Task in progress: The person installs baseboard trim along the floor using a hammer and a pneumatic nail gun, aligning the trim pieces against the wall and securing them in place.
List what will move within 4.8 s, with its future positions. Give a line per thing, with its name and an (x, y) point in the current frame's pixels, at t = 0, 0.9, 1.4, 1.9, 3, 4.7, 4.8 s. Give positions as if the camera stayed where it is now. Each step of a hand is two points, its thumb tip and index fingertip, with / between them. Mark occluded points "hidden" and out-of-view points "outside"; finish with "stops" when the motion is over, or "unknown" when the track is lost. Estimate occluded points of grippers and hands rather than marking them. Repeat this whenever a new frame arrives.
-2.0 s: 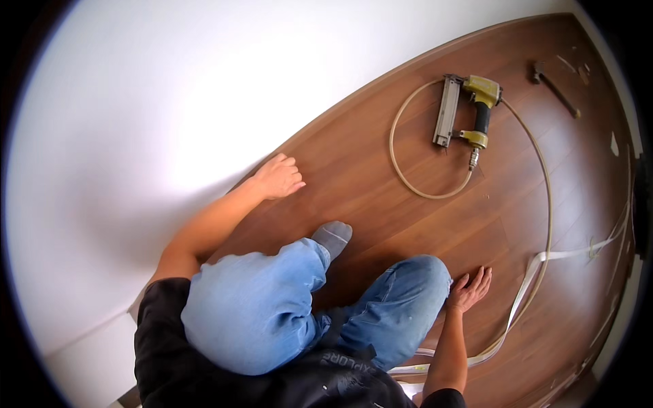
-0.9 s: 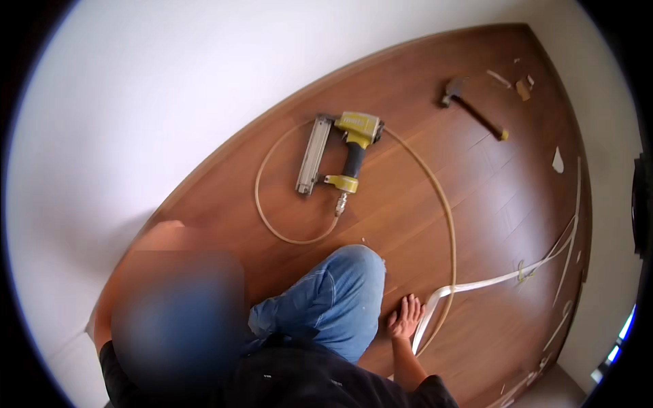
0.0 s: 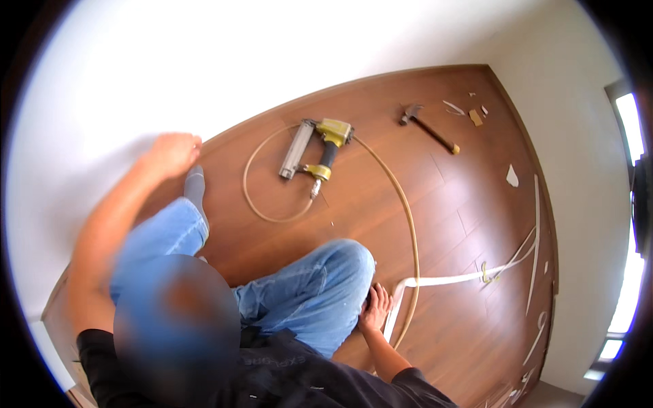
claw hammer with wooden handle: (430, 131) (427, 155) (263, 118) (215, 115) (216, 114) (256, 187) (265, 184)
left hand: (194, 152)/(195, 150) (169, 188)/(164, 191) (130, 216)/(131, 218) (129, 218)/(129, 218) (127, 217)/(127, 217) (147, 205)/(147, 204) (146, 204)/(145, 202)
right hand: (365, 300)/(372, 287) (421, 148)/(428, 148) (281, 92)/(283, 102) (221, 95)/(223, 103) (219, 97)/(218, 108) (256, 175)/(267, 164) (250, 167)/(258, 155)

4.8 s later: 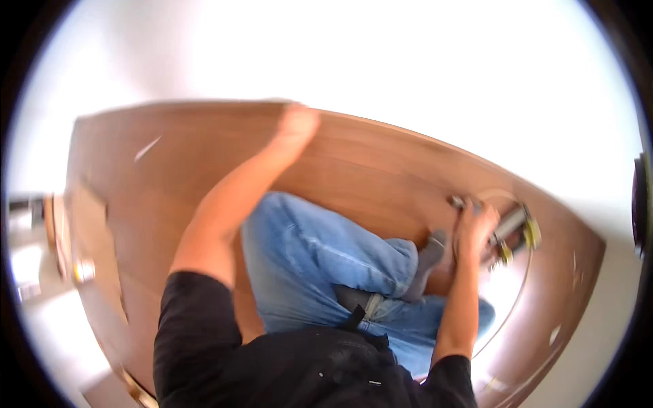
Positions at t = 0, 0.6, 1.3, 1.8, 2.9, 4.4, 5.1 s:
claw hammer with wooden handle: (464, 224) (472, 237) stops
long brown baseboard trim strip: (326, 114) (415, 138) (404, 134) stops
left hand: (318, 124)/(316, 119) (284, 123)/(288, 107) (291, 121)/(289, 108) stops
right hand: (469, 203)/(482, 200) (447, 146)/(441, 154) stops

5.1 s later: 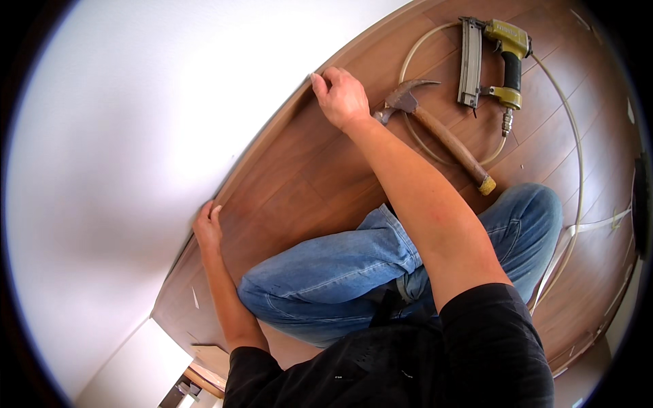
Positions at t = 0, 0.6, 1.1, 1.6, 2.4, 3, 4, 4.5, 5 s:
claw hammer with wooden handle: (442, 134) (442, 134) (442, 134) (442, 134) (442, 134) (470, 107) (550, 166) stops
yellow pneumatic nail gun: (499, 63) (499, 63) (499, 63) (499, 63) (499, 63) (499, 63) (499, 63) (499, 63) (399, 103)
long brown baseboard trim strip: (265, 132) (266, 131) (270, 127) (260, 131) (270, 119) (287, 94) (282, 115) (262, 138) (253, 149)
left hand: (217, 205)/(211, 202) (198, 218)/(196, 219) (196, 221)/(202, 222) (193, 219)/(202, 218) (220, 182)/(225, 178) (220, 182)/(227, 176) (224, 181)/(234, 179) (227, 176)/(240, 174) (231, 171)/(245, 169)
right hand: (314, 77)/(325, 84) (314, 76)/(325, 82) (317, 73)/(327, 82) (309, 77)/(321, 84) (340, 134)/(346, 109) (456, 108)/(464, 92) (553, 112)/(557, 87) (518, 60)/(490, 44) (389, 140)/(381, 98)

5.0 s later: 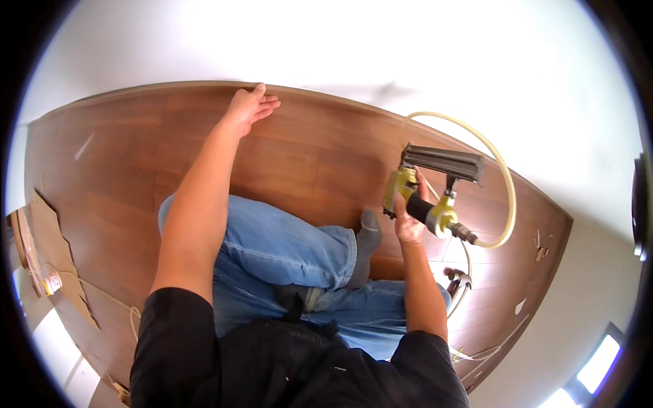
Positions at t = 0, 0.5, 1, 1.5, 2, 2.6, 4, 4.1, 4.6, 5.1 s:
yellow pneumatic nail gun: (428, 189) (409, 170) (409, 165) (410, 166) (410, 169) (428, 184) (235, 139) (235, 143) (236, 142) (245, 138)
long brown baseboard trim strip: (296, 92) (294, 93) (292, 94) (294, 92) (292, 97) (284, 88) (235, 87) (235, 90) (200, 89) (203, 85)
left hand: (263, 84)/(267, 93) (265, 84)/(264, 96) (264, 85)/(264, 98) (265, 85)/(264, 97) (261, 87)/(261, 99) (267, 85)/(271, 93) (213, 83)/(219, 93) (212, 82)/(218, 92) (149, 95)/(157, 99) (168, 82)/(160, 88)
right hand: (397, 196)/(416, 173) (380, 178)/(403, 156) (380, 174)/(403, 155) (383, 174)/(403, 153) (382, 177)/(405, 155) (398, 187)/(420, 171) (220, 160)/(224, 140) (219, 159)/(223, 140) (220, 157)/(225, 140) (230, 152)/(240, 130)

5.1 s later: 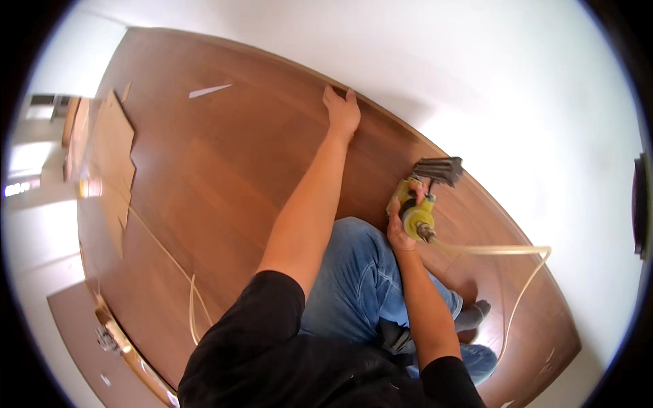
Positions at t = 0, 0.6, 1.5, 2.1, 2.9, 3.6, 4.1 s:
yellow pneumatic nail gun: (420, 196) (352, 151) (340, 139) (340, 136) (420, 195) (433, 209) (450, 218)
long brown baseboard trim strip: (383, 113) (383, 126) (383, 112) (377, 107) (387, 107) (385, 58) (385, 58)
left hand: (352, 89)/(333, 86) (382, 120)/(390, 131) (390, 127)/(391, 132) (388, 126)/(391, 130) (372, 98)/(381, 115) (444, 246)/(451, 240) (445, 260)/(446, 249)
right hand: (397, 198)/(414, 184) (354, 178)/(380, 152) (354, 169)/(377, 150) (353, 170)/(375, 149) (404, 213)/(431, 203) (409, 217)/(412, 215) (432, 238)/(425, 232)

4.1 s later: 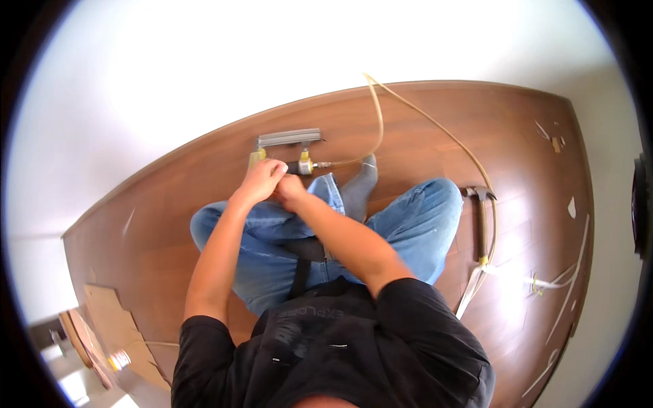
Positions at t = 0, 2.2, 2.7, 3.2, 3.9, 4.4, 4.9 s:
claw hammer with wooden handle: (481, 222) (229, 32) (278, 138) (307, 137) (87, 156) (85, 161) (65, 178)
yellow pneumatic nail gun: (286, 155) (249, 142) stops
right hand: (266, 177)/(261, 179) (214, 65)/(225, 57) (294, 159)/(298, 145) (305, 137)/(309, 131) (72, 153)/(82, 140) (94, 158)/(93, 155) (77, 165)/(77, 148)

